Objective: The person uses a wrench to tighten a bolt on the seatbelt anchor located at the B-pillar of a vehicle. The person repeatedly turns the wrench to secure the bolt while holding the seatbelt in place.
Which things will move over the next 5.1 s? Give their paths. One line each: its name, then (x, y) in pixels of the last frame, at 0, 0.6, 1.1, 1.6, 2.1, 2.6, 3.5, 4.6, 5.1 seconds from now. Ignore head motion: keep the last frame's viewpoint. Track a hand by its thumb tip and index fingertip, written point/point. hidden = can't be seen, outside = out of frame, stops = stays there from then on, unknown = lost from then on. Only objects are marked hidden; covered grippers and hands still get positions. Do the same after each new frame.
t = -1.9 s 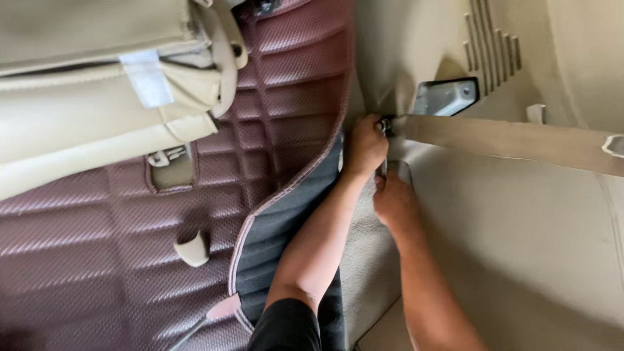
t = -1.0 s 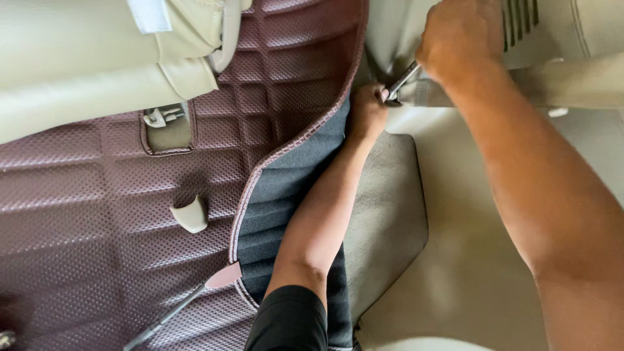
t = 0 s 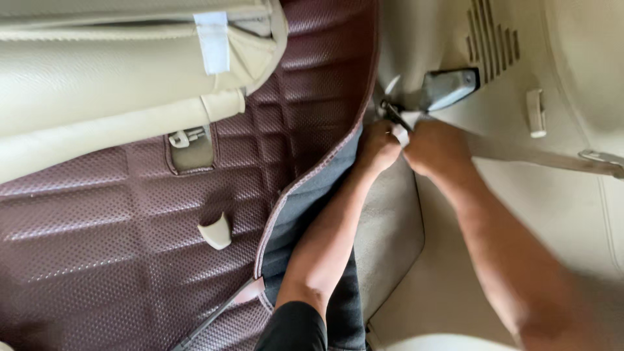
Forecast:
silver combination wrench: (402, 122) (422, 130) (389, 144) (430, 110) (393, 146) (423, 125) (426, 122) (389, 148) (421, 117)
metal anchor bolt: (386, 106) (400, 115) (395, 110) (398, 112) (398, 109) (396, 111) (392, 113) stops
left hand: (396, 136)/(402, 129) (392, 126)/(392, 111) (385, 135)/(389, 116) (390, 148)/(390, 110) (385, 143)/(383, 110) (389, 146)/(390, 108) (383, 147)/(385, 112) (382, 143)/(382, 113) (378, 145)/(381, 112)
right hand: (417, 147)/(420, 149) (435, 136)/(442, 139) (391, 166)/(394, 168) (447, 106)/(462, 102) (400, 166)/(406, 171) (441, 130)/(451, 137) (440, 120)/(452, 129) (386, 171)/(393, 171) (442, 110)/(451, 119)

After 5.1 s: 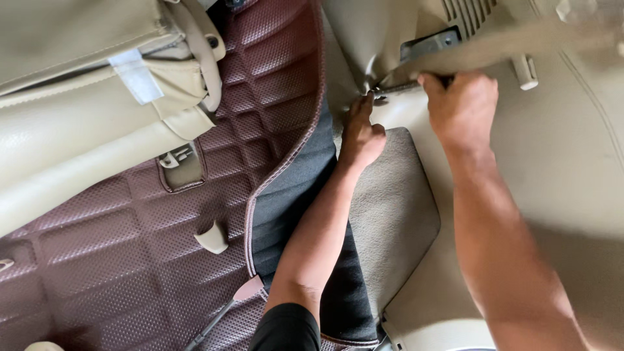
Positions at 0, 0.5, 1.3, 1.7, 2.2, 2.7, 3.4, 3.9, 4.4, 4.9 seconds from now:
silver combination wrench: (408, 88) (382, 133) (389, 129) (407, 111) (383, 133) (405, 92) (407, 100) (412, 105) (401, 115) (402, 116)
right hand: (423, 76)/(437, 83) (380, 161)/(390, 162) (396, 156)/(405, 160) (427, 120)/(430, 117) (385, 164)/(393, 160) (431, 87)/(436, 88) (430, 102)/(442, 98) (395, 179)/(393, 177) (431, 113)/(430, 119) (426, 132)/(428, 129)

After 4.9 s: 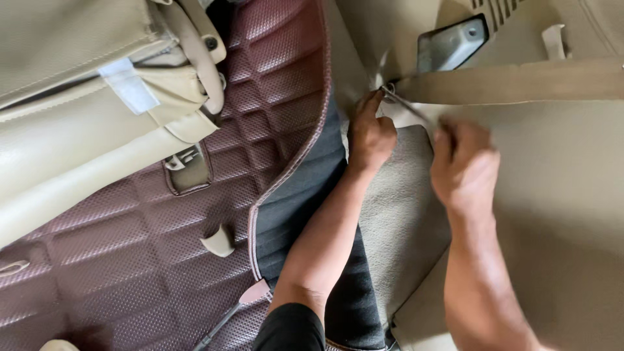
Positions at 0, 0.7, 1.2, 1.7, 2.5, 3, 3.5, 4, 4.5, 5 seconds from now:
silver combination wrench: (415, 111) (398, 131) (416, 77) (393, 61) (415, 99) (395, 58) (400, 71) (394, 128) (414, 62) (394, 60)
beige seatbelt strap: (507, 83) (507, 83) (507, 83) (400, 24) (514, 71) (399, 49) (445, 70) (501, 97) (432, 34) (391, 36)
left hand: (376, 117)/(374, 91) (379, 120)/(373, 89) (381, 127)/(377, 89) (382, 126)/(379, 86) (374, 118)/(375, 92) (376, 120)/(380, 92) (379, 122)/(379, 89) (377, 113)/(374, 90) (375, 115)/(367, 83) (387, 129)/(370, 85)
right hand: (441, 131)/(444, 127) (411, 161)/(414, 160) (440, 61)/(446, 61) (413, 18)/(418, 20) (435, 113)/(443, 119) (417, 15)/(422, 15) unknown

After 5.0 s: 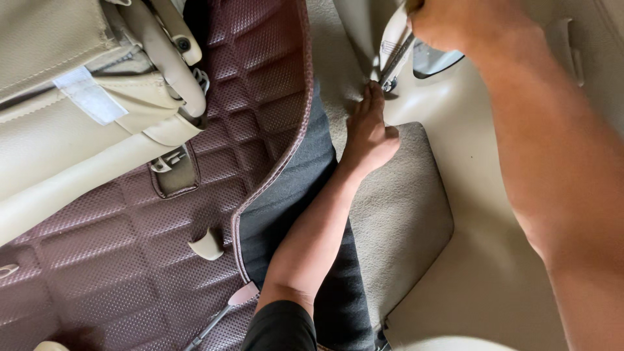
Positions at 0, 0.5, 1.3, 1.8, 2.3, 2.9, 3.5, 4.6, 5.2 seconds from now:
silver combination wrench: (398, 57) (397, 64) (414, 109) (396, 52) (391, 132) (425, 68) (390, 59) (407, 69) (396, 113)
beige seatbelt strap: (395, 29) (394, 33) (515, 107) (398, 27) (508, 116) (512, 30) (445, 12) (413, 38) (507, 114)
left hand: (388, 131)/(372, 82) (389, 129)/(374, 83) (374, 116)/(371, 87) (382, 129)/(372, 83) (381, 115)/(377, 79) (379, 113)/(373, 84) (382, 119)/(375, 89) (382, 116)/(375, 86) (385, 111)/(380, 87)
right hand: (413, 8)/(417, 8) (428, 36)/(435, 32) (437, 132)/(448, 136) (425, 24)/(433, 23) (396, 167)/(404, 171) (476, 58)/(483, 57) (408, 28)/(419, 24) (436, 38)/(446, 37) (394, 147)/(405, 137)

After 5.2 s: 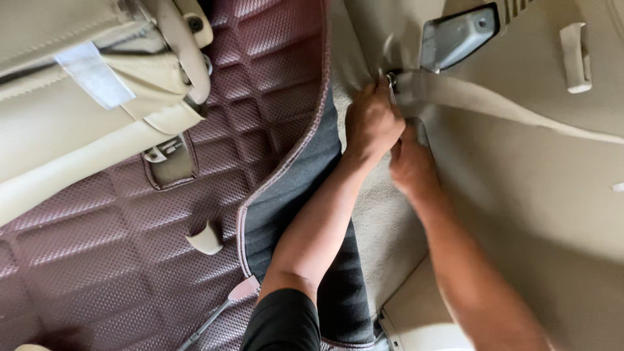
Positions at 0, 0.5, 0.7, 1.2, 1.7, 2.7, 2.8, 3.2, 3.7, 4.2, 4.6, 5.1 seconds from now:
silver combination wrench: (395, 107) (404, 64) (399, 61) (390, 101) (414, 67) (405, 56) (404, 55) (399, 54) (397, 138) (400, 106) (423, 75) (409, 55)
beige seatbelt strap: (502, 107) (415, 29) (397, 25) (497, 97) (432, 33) outside outside (401, 12) (519, 143) (519, 143) (595, 75) outside
left hand: (385, 105)/(379, 81) (383, 114)/(378, 81) (382, 115)/(381, 81) (386, 104)/(385, 78) (387, 107)/(387, 81) (389, 112)/(383, 70) (388, 111)/(383, 73) (389, 110)/(394, 84) (390, 79)/(393, 70) (385, 75)/(387, 68) (389, 71)/(391, 69) (389, 70)/(390, 77)
right hand: (394, 141)/(402, 132) (419, 65)/(432, 52) (404, 55)/(417, 30) (390, 133)/(398, 129) (431, 68)/(440, 55) (448, 37)/(456, 29) (437, 26)/(445, 18) (412, 11)/(418, 6) (400, 144)/(407, 144) (404, 127)/(407, 120) (440, 81)/(445, 76) (437, 30)/(448, 18)

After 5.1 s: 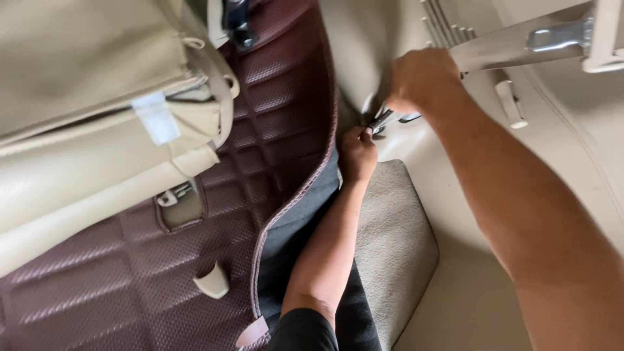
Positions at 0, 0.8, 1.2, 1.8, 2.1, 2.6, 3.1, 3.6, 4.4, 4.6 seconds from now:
silver combination wrench: (387, 118) (403, 137) (387, 122) (389, 118) (383, 158) (392, 124) (383, 109) (400, 134) (392, 117) (388, 107)
beige seatbelt strap: (492, 51) (510, 113) (490, 41) (486, 44) (493, 145) (486, 70) (435, 33) (494, 138) (483, 67) (458, 30)
right hand: (406, 101)/(412, 95) (411, 142)/(424, 140) (404, 112)/(416, 97) (418, 101)/(420, 109) (391, 185)/(399, 181) (413, 118)/(422, 113) (390, 87)/(399, 78) (419, 129)/(421, 135) (412, 101)/(423, 93) (400, 73)/(414, 69)

